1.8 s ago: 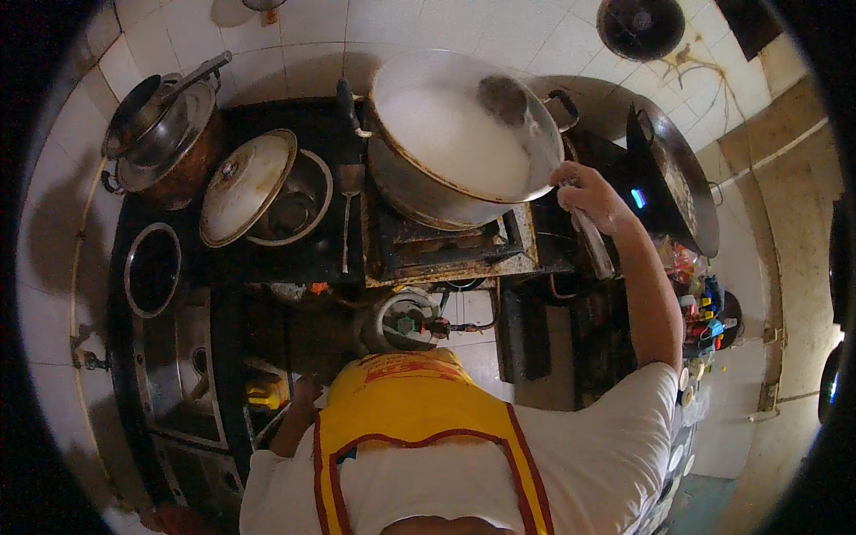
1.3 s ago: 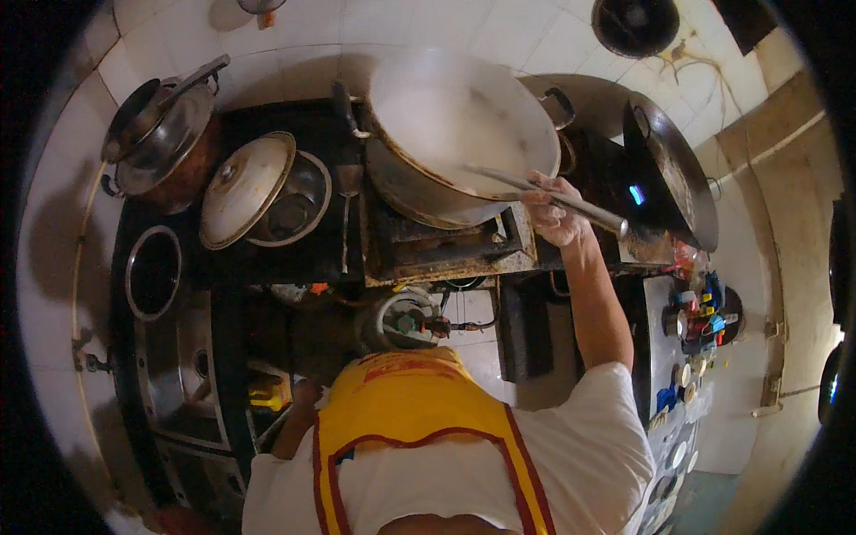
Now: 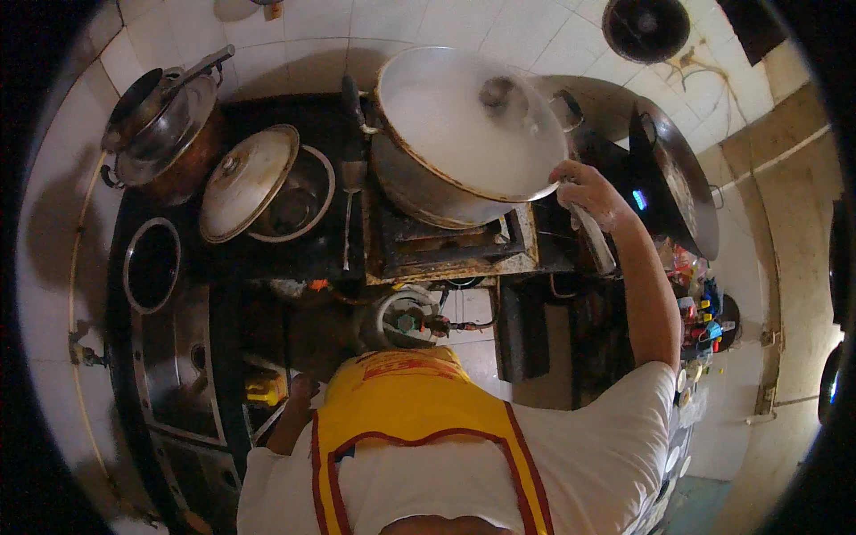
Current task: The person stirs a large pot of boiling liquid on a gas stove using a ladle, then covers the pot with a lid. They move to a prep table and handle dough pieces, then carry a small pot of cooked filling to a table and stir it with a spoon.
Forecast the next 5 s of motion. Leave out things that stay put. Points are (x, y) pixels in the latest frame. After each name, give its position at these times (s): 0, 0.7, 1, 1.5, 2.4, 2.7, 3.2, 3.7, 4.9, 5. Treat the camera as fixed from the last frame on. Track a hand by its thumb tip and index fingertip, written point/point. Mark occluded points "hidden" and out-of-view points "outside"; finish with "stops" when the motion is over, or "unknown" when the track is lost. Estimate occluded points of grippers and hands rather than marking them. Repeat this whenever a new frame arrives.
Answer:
long-handled metal ladle: (550, 156) (547, 159) (632, 91) (606, 98) (542, 179) (619, 120) (656, 100) (539, 194) (647, 103) (634, 110)
left hand: (315, 375)/(319, 375) (315, 376)/(317, 377) (315, 371)/(316, 371) (315, 365)/(310, 360) (314, 374)/(314, 371) (315, 375)/(315, 372) (313, 374)/(313, 372) (314, 379)/(317, 381) (312, 375)/(312, 373) (313, 376)/(313, 374)
right hand: (563, 194)/(553, 186) (585, 169)/(577, 172) (663, 132)/(644, 117) (616, 159)/(607, 145) (584, 182)/(571, 182) (649, 155)/(641, 151) (653, 154)/(643, 131) (550, 191)/(538, 186) (647, 148)/(637, 129) (633, 155)/(625, 136)

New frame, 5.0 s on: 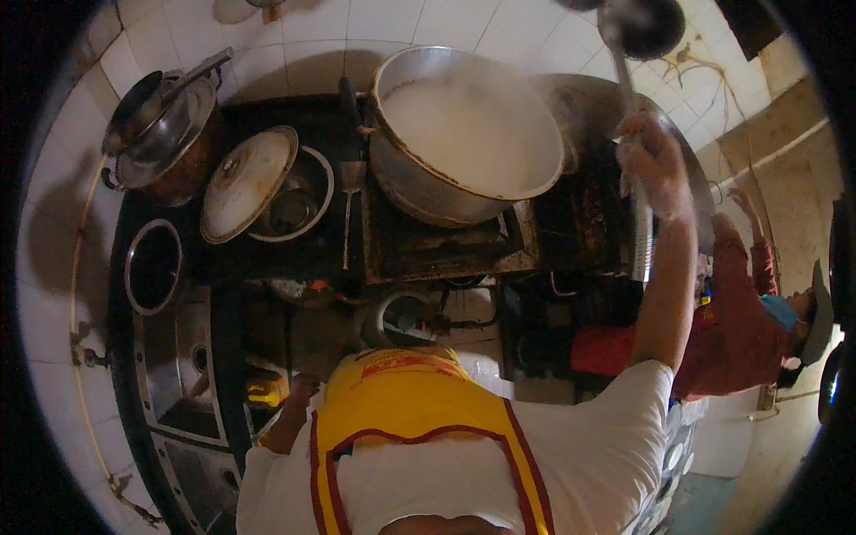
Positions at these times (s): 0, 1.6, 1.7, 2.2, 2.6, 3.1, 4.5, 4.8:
long-handled metal ladle: (629, 104) (653, 77) (627, 97) (529, 186) (534, 177) (650, 91) (559, 141) (637, 92)
right hand: (628, 149)/(620, 131) (663, 134)/(649, 116) (630, 154)/(621, 136) (545, 177)/(531, 180) (570, 177)/(560, 180) (674, 148)/(655, 126) (607, 169)/(593, 172) (657, 148)/(640, 129)

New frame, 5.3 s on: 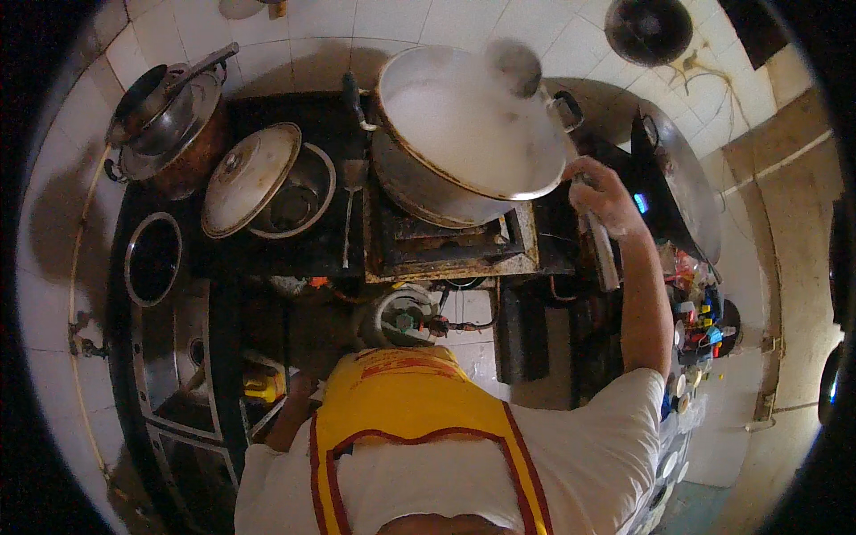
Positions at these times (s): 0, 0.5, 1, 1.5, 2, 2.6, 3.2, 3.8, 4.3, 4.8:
long-handled metal ladle: (567, 147) (519, 183) (565, 128) (654, 86) (565, 185) (554, 203) stops
right hand: (572, 190)/(562, 175) (550, 178)/(535, 180) (604, 164)/(594, 160) (662, 144)/(649, 119) (550, 266)/(549, 245) (543, 278)/(540, 262) stops

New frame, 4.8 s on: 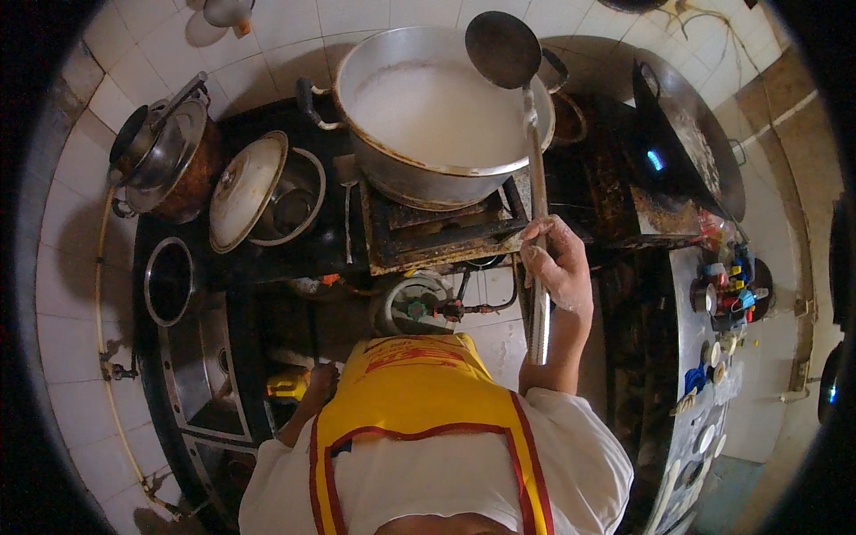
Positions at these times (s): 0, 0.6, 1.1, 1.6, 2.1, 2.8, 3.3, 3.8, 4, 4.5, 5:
right hand: (530, 252)/(525, 239) (531, 246)/(526, 236) (531, 244)/(528, 231) (531, 241)/(527, 231) stops

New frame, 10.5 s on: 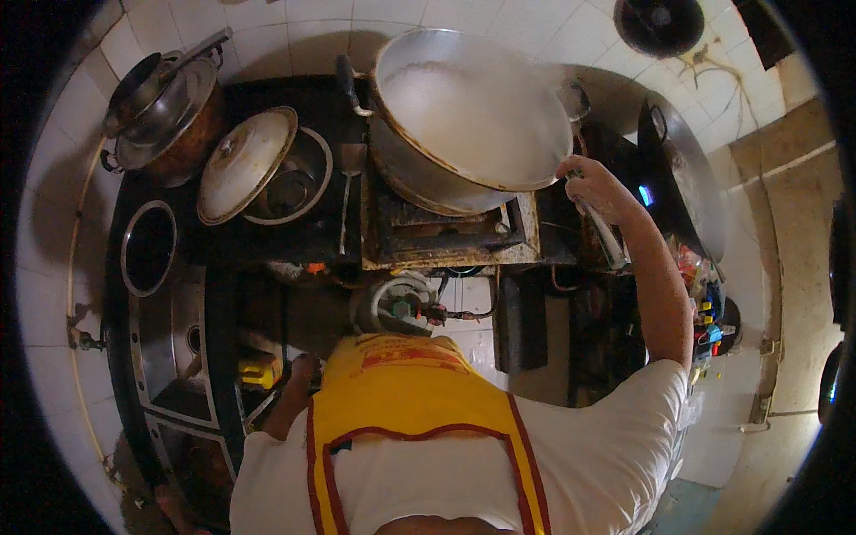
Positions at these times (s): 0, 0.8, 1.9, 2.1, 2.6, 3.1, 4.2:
long-handled metal ladle: (559, 160) (566, 134) (545, 180) (520, 176) (613, 95) (647, 84) (571, 140)
left hand: (315, 353)/(318, 354) (312, 351)/(317, 359) (320, 356)/(322, 363) (316, 366)/(313, 365) (327, 342)/(327, 341) (331, 371)/(329, 370) (326, 362)/(321, 363)
right hand: (569, 189)/(560, 178) (598, 155)/(582, 147) (554, 183)/(544, 181) (553, 163)/(542, 167) (644, 148)/(634, 138) (651, 136)/(644, 121) (612, 148)/(601, 155)

